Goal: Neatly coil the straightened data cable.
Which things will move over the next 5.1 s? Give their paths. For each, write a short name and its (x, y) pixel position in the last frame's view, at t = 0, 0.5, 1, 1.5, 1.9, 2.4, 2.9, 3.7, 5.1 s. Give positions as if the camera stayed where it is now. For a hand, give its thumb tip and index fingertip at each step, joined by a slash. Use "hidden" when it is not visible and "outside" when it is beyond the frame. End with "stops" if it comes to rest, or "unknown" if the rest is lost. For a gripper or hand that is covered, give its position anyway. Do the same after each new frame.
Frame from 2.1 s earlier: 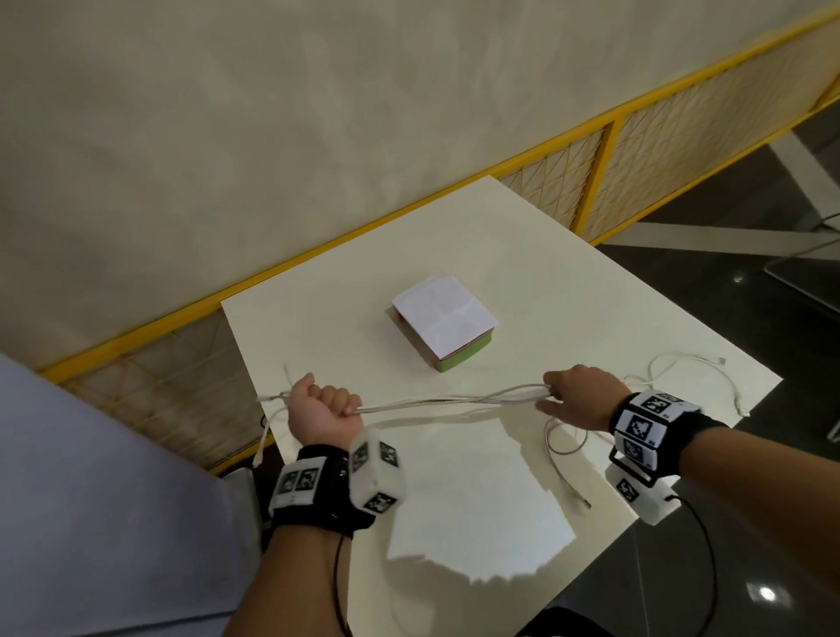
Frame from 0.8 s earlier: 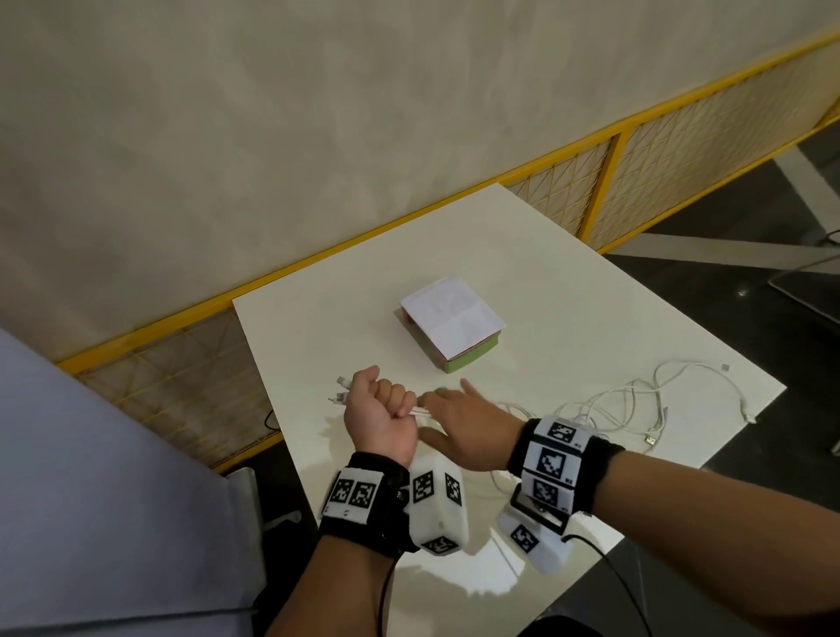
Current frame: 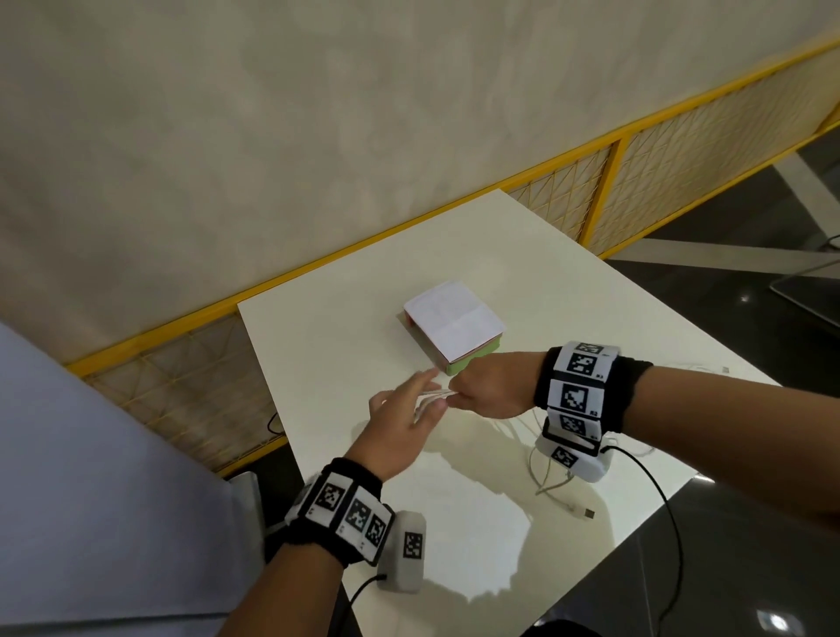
white data cable bundle: (440, 395) (446, 378) (427, 373) (437, 365) (438, 363) (422, 346) (405, 360) (459, 405) (458, 375)
left hand: (442, 400)/(441, 373) (431, 392)/(438, 413) (481, 404)/(460, 393) (465, 377)/(454, 396) (455, 372)/(457, 381) (446, 342)/(441, 376) (423, 344)/(425, 374) (434, 375)/(471, 430) (485, 397)/(488, 402)
right hand: (443, 395)/(472, 405) (446, 380)/(475, 388) (432, 350)/(441, 364) (433, 336)/(427, 349) (437, 331)/(448, 353) (451, 412)/(432, 395) (459, 429)/(500, 432) (462, 396)/(466, 375) (464, 365)/(440, 361)

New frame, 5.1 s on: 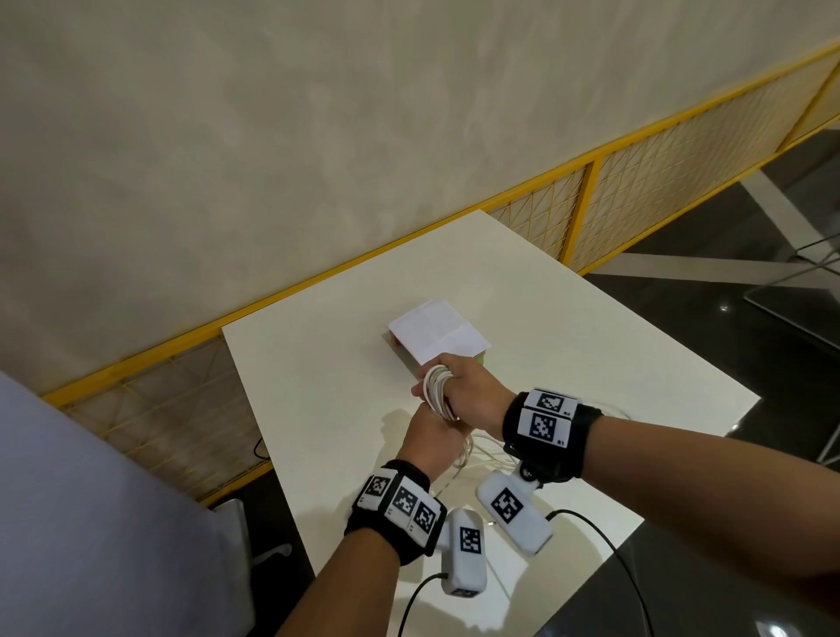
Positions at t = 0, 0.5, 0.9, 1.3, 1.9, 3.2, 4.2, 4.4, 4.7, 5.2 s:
white data cable bundle: (440, 394) (414, 381) (372, 374) (382, 369) (377, 389) (430, 394) (417, 372) (410, 368) (399, 372) (381, 375)
left hand: (467, 415)/(469, 420) (446, 376)/(457, 376) (396, 348)/(405, 364) (409, 346)/(415, 363) (408, 378)/(397, 398) (451, 406)/(448, 414) (449, 379)/(456, 376) (434, 358)/(437, 371) (419, 353)/(422, 364) (397, 361)/(397, 372)
right hand: (445, 384)/(421, 381) (445, 436)/(423, 392) (467, 469)/(462, 479) (404, 444)/(401, 437) (456, 413)/(468, 420) (443, 389)/(430, 390) (433, 401)/(416, 347) (426, 447)/(404, 410) (420, 419)/(430, 439) (422, 447)/(445, 464)

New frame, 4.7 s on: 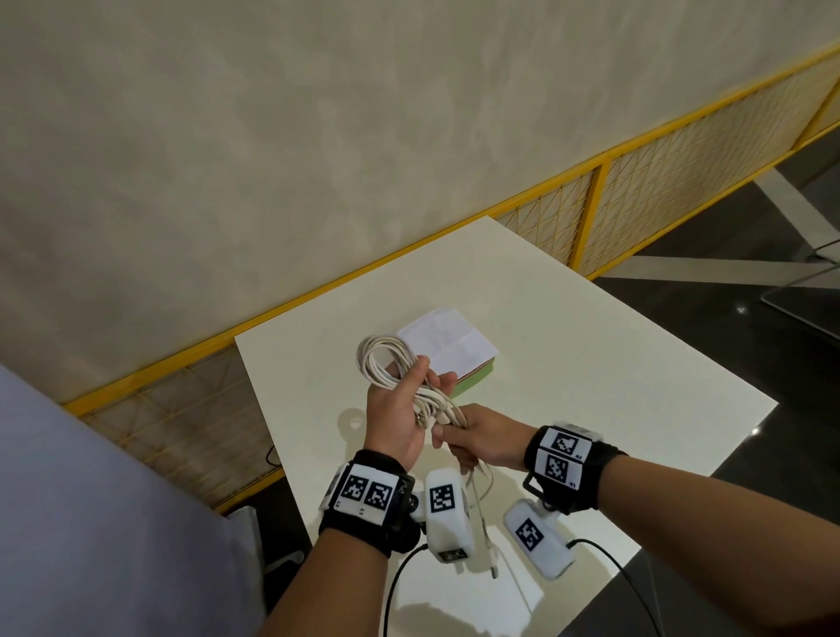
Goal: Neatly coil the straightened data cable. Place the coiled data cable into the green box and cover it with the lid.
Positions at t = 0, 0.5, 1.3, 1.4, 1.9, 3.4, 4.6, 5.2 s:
white data cable bundle: (407, 381) (389, 383) (415, 406) (424, 408) (437, 418) (412, 385) (446, 389) (445, 389)
green box drawer: (475, 376) (475, 376) (475, 376) (475, 376) (475, 376) (475, 376) (492, 369) (497, 392)
left hand: (427, 362)/(430, 373) (406, 370)/(406, 381) (433, 390)/(430, 429) (454, 401)/(444, 418) (481, 446)/(472, 414) (423, 406)/(421, 410) (435, 405)/(433, 388) (435, 403)/(432, 385)
right hand: (428, 428)/(438, 447) (431, 455)/(454, 472) (430, 398)/(460, 423) (431, 391)/(451, 420) (437, 392)/(435, 405) (495, 393)/(493, 383) (528, 456)/(506, 425) (542, 458)/(525, 427)

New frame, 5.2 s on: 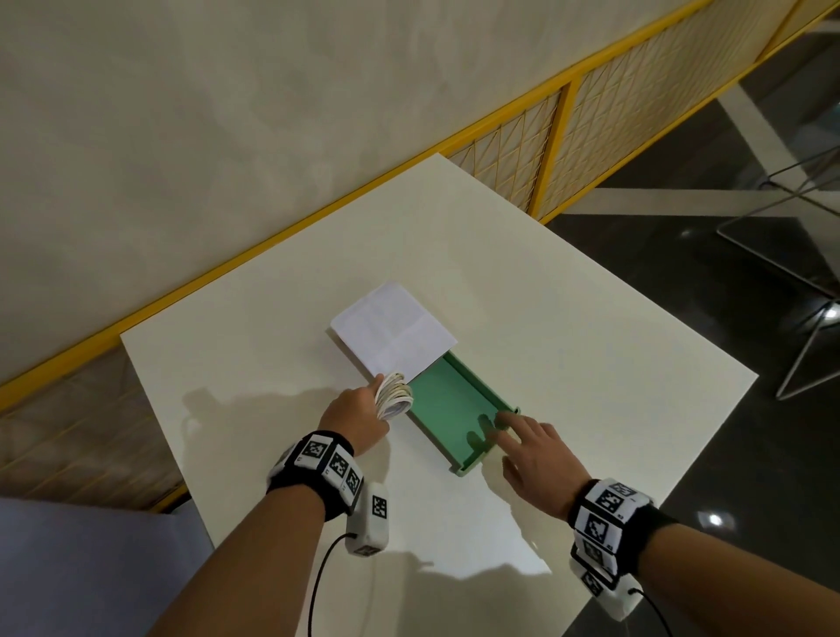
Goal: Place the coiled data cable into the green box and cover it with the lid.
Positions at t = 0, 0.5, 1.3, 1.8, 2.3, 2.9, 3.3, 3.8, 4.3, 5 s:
white data cable bundle: (392, 398) (423, 424) (461, 402) (435, 387) (424, 384) (433, 381) (433, 381) hidden hidden hidden
green box drawer: (455, 408) (446, 402) (446, 402) (446, 402) (434, 390) (440, 391) (437, 384) (437, 375) (430, 377) (429, 376)
left hand: (380, 419)/(377, 391) (423, 447)/(428, 445) (395, 400)/(378, 358) (417, 400)/(375, 365) (401, 398)/(376, 365) (389, 398)/(383, 373) (397, 396)/(419, 359) (394, 395)/(420, 360) (396, 380)/(410, 361) (397, 381)/(410, 364)
right hand: (510, 476)/(490, 440) (444, 469)/(452, 460) (482, 419)/(489, 424) (450, 397)/(460, 389) (411, 400)/(442, 366) (503, 374)/(494, 389) (491, 358)/(458, 385) (481, 342)/(442, 365) (437, 372)/(439, 373) (436, 367)/(437, 368)

